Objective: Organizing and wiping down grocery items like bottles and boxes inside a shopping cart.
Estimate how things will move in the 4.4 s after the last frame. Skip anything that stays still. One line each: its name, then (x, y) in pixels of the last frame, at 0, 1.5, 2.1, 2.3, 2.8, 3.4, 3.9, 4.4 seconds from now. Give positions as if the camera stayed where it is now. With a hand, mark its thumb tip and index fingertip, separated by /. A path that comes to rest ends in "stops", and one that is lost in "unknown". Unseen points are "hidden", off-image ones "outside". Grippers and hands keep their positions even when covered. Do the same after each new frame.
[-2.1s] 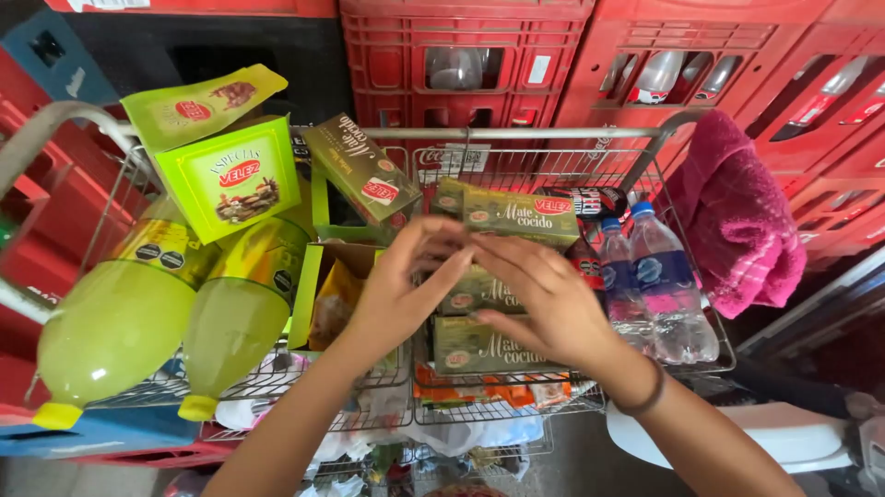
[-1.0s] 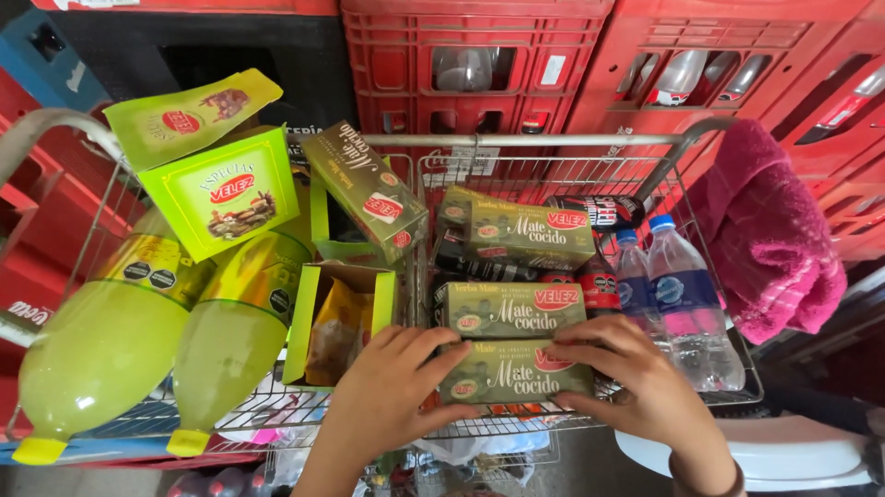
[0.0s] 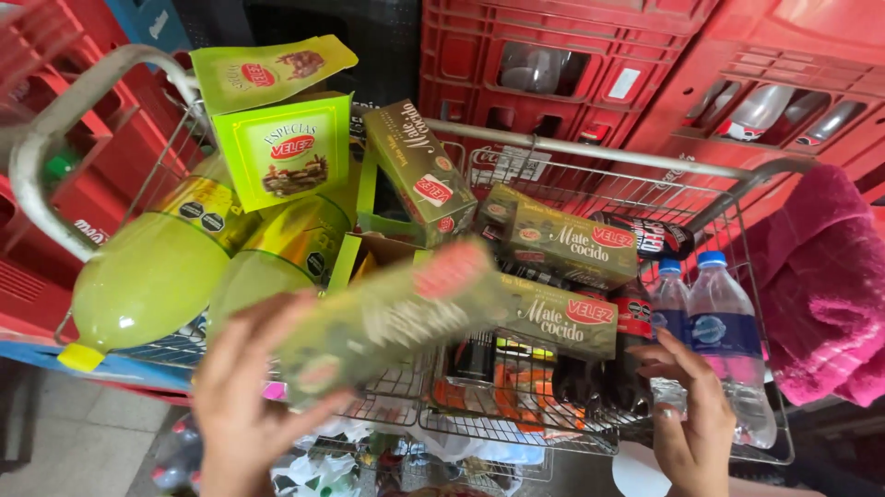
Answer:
green Mate cocido tea box: (391, 320) (321, 233) stops
green Mate cocido tea box: (556, 316) (562, 365) (206, 257) (116, 181) (169, 141) stops
green Mate cocido tea box: (573, 243) (573, 243) (573, 243) (573, 243) (573, 243) (573, 243) (591, 252) (621, 267)
left hand: (355, 389)/(300, 306) (533, 401)/(542, 313) (189, 342)/(76, 252) (118, 216)/(38, 185) (164, 136)/(102, 108) (230, 127)/(241, 127) (565, 287)/(580, 201) (610, 304)/(613, 226)
right hand: (667, 400)/(665, 338) (586, 397)/(604, 354) (630, 373)/(635, 343) (627, 373)/(626, 349) (623, 372)/(617, 352) (617, 368)/(609, 349) (596, 374)/(591, 352) (590, 379)/(583, 354)

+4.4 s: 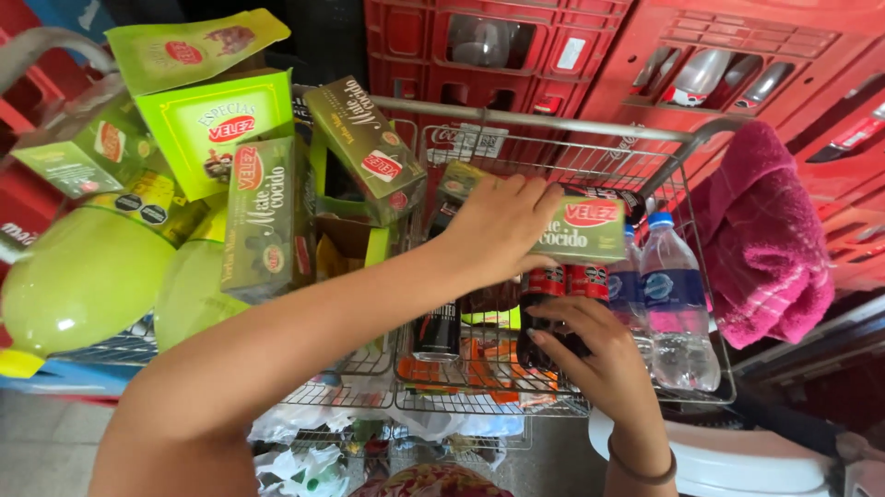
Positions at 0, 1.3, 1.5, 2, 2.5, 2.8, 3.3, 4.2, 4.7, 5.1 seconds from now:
green Mate cocido tea box: (564, 229) (124, 198) (103, 195) (85, 182) stops
green Mate cocido tea box: (462, 184) (462, 184) (468, 199) (457, 181) (238, 357) (117, 405) outside (49, 262) (65, 256) (65, 256)
black Speed energy drink can: (622, 202) (622, 202) (622, 202) (622, 202) (622, 202) (622, 202) (622, 202) (622, 202) (579, 200) (584, 199)
left hand: (556, 265)/(554, 190) (82, 231)/(82, 158) (95, 239)/(67, 171) (146, 292)/(139, 255) (263, 479)/(189, 318) (175, 438)/(98, 336) outside (33, 314)/outside (86, 346)/(50, 314) (232, 333)/(203, 288)
right hand: (536, 337)/(530, 314) (520, 271)/(524, 222) (488, 232)/(506, 181) (490, 214)/(509, 162) (369, 386)/(369, 285) (212, 447)/(187, 339) (107, 307)/(67, 220) (234, 341)/(212, 267) (568, 220)/(564, 177) (568, 228)/(556, 178)

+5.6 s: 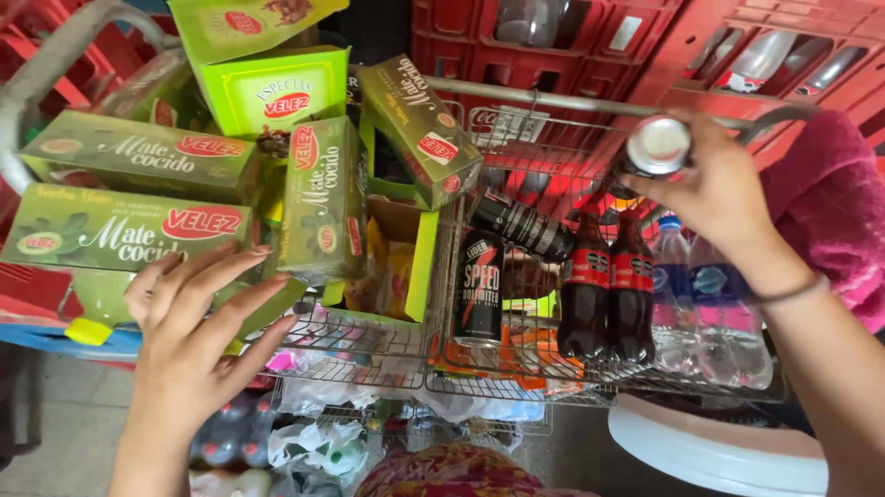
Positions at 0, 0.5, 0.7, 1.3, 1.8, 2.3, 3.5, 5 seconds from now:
black Speed energy drink can: (650, 159) (433, 218) (385, 233) (380, 256) (391, 247) stops
black Speed energy drink can: (480, 290) (480, 290) (480, 290) (480, 290) (480, 290) (484, 284) (483, 281) (150, 96)
left hand: (295, 317)/(283, 280) (350, 342)/(327, 282) (343, 333)/(320, 278) (348, 330)/(325, 274) (337, 313)/(330, 273) (340, 313)/(332, 277) (479, 359)/(440, 244) (178, 132)/(164, 35)
right hand: (627, 187)/(664, 116) (440, 225)/(443, 136) (369, 236)/(380, 157) (355, 244)/(380, 183) (445, 228)/(455, 221) (467, 279)/(504, 240) (523, 311)/(538, 190) (570, 309)/(567, 289)

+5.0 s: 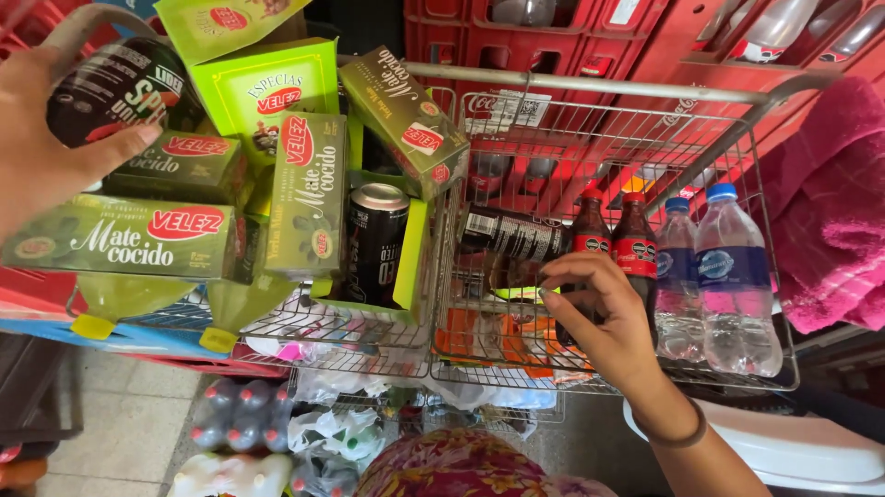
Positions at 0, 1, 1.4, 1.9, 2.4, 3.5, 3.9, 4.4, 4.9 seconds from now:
black Speed energy drink can: (118, 94) (169, 101) stops
black Speed energy drink can: (514, 236) (502, 233) (506, 228) (524, 282) (49, 159) (62, 82) (79, 105) (85, 110) (85, 110)
larger blue-capped water bottle: (734, 279) (734, 279) (734, 279) (734, 279) (734, 279) (734, 279) (734, 279) (734, 279) (721, 264)
left hand: (149, 128)/(126, 31) (420, 335)/(410, 299) (407, 308)/(401, 270) (476, 315)/(491, 246) (115, 225)/outside (104, 79)/(15, 46) (107, 112)/(28, 60) unknown
right hand: (551, 295)/(548, 275) (511, 268)/(525, 212) (515, 264)/(529, 194) (524, 308)/(519, 242) (549, 246)/(572, 189) (524, 261)/(520, 234) (522, 263)/(520, 238) (608, 207)/(605, 196) (681, 279)/(759, 226)

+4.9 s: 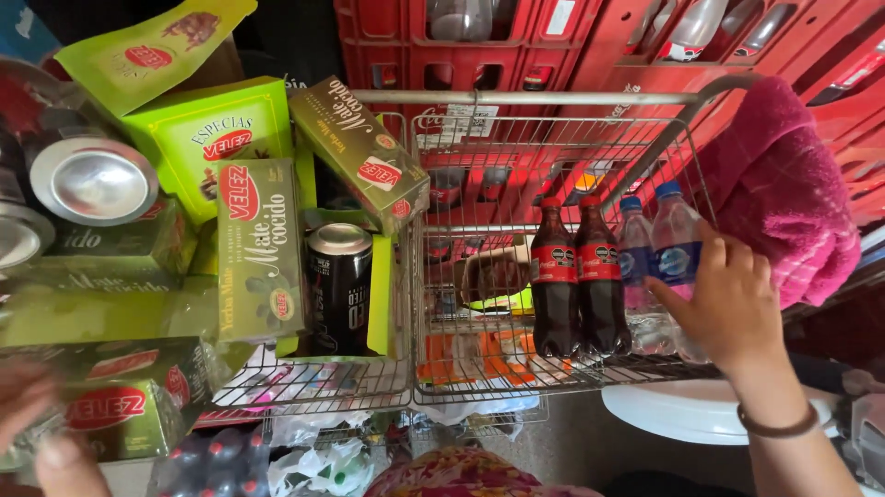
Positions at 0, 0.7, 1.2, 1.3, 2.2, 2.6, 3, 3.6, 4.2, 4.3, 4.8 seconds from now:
green Mate cocido tea box: (111, 400) (51, 406) outside outside outside outside outside outside outside outside outside
larger blue-capped water bottle: (682, 265) (708, 246) (463, 271) (392, 288) (252, 293) (213, 348) (201, 375) (208, 379) (224, 399) stops
left hand: (64, 451)/(66, 389) (224, 420)/(202, 382) (316, 396)/(300, 345) (315, 404)/(287, 342) (243, 430)/(165, 368) (137, 396)/(130, 400) (112, 418)/(114, 401) (117, 412)/(114, 401) outside/(107, 401) (153, 493)/(99, 411) (155, 465)/(103, 420)
right hand: (648, 284)/(711, 225) (676, 271)/(737, 220) (467, 305)/(463, 182) (384, 318)/(385, 202) (219, 354)/(251, 223) (174, 444)/(202, 301) (165, 476)/(181, 321) (190, 455)/(151, 339) (208, 442)/(172, 376) (228, 432)/(173, 372) (276, 458)/(235, 381)

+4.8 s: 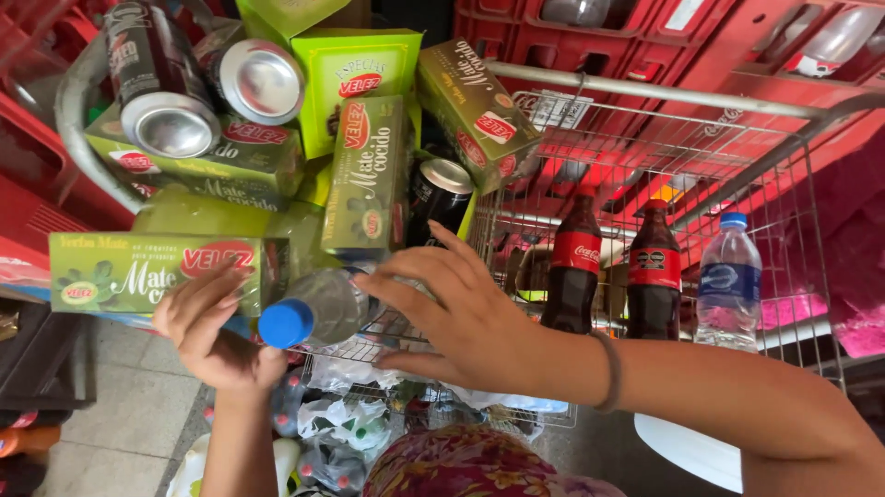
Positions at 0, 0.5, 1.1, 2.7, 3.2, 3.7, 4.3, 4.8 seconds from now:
green Mate cocido tea box: (163, 275) (172, 277) (168, 249) hidden (459, 72) stops
smaller blue-capped water bottle: (727, 283) (727, 283) (727, 283) (727, 283) (736, 288) (705, 290) (636, 273) (624, 268)
small Coca-Cola bottle: (574, 262) (574, 262) (574, 262) (574, 262) (574, 262) (574, 262) (537, 268) (529, 264)
small Coca-Cola bottle: (653, 273) (653, 273) (653, 273) (653, 273) (653, 273) (653, 273) (594, 274) (586, 269)
left hand: (271, 348)/(237, 300) (257, 338)/(176, 230) (194, 303)/(97, 209) unknown
right hand: (372, 365)/(362, 283) (470, 363)/(472, 292) (517, 341)/(527, 277) (573, 348)/(574, 318) (718, 274)/(759, 232) (690, 289)/(725, 257) (625, 277)/(647, 256) (615, 272)/(639, 244)

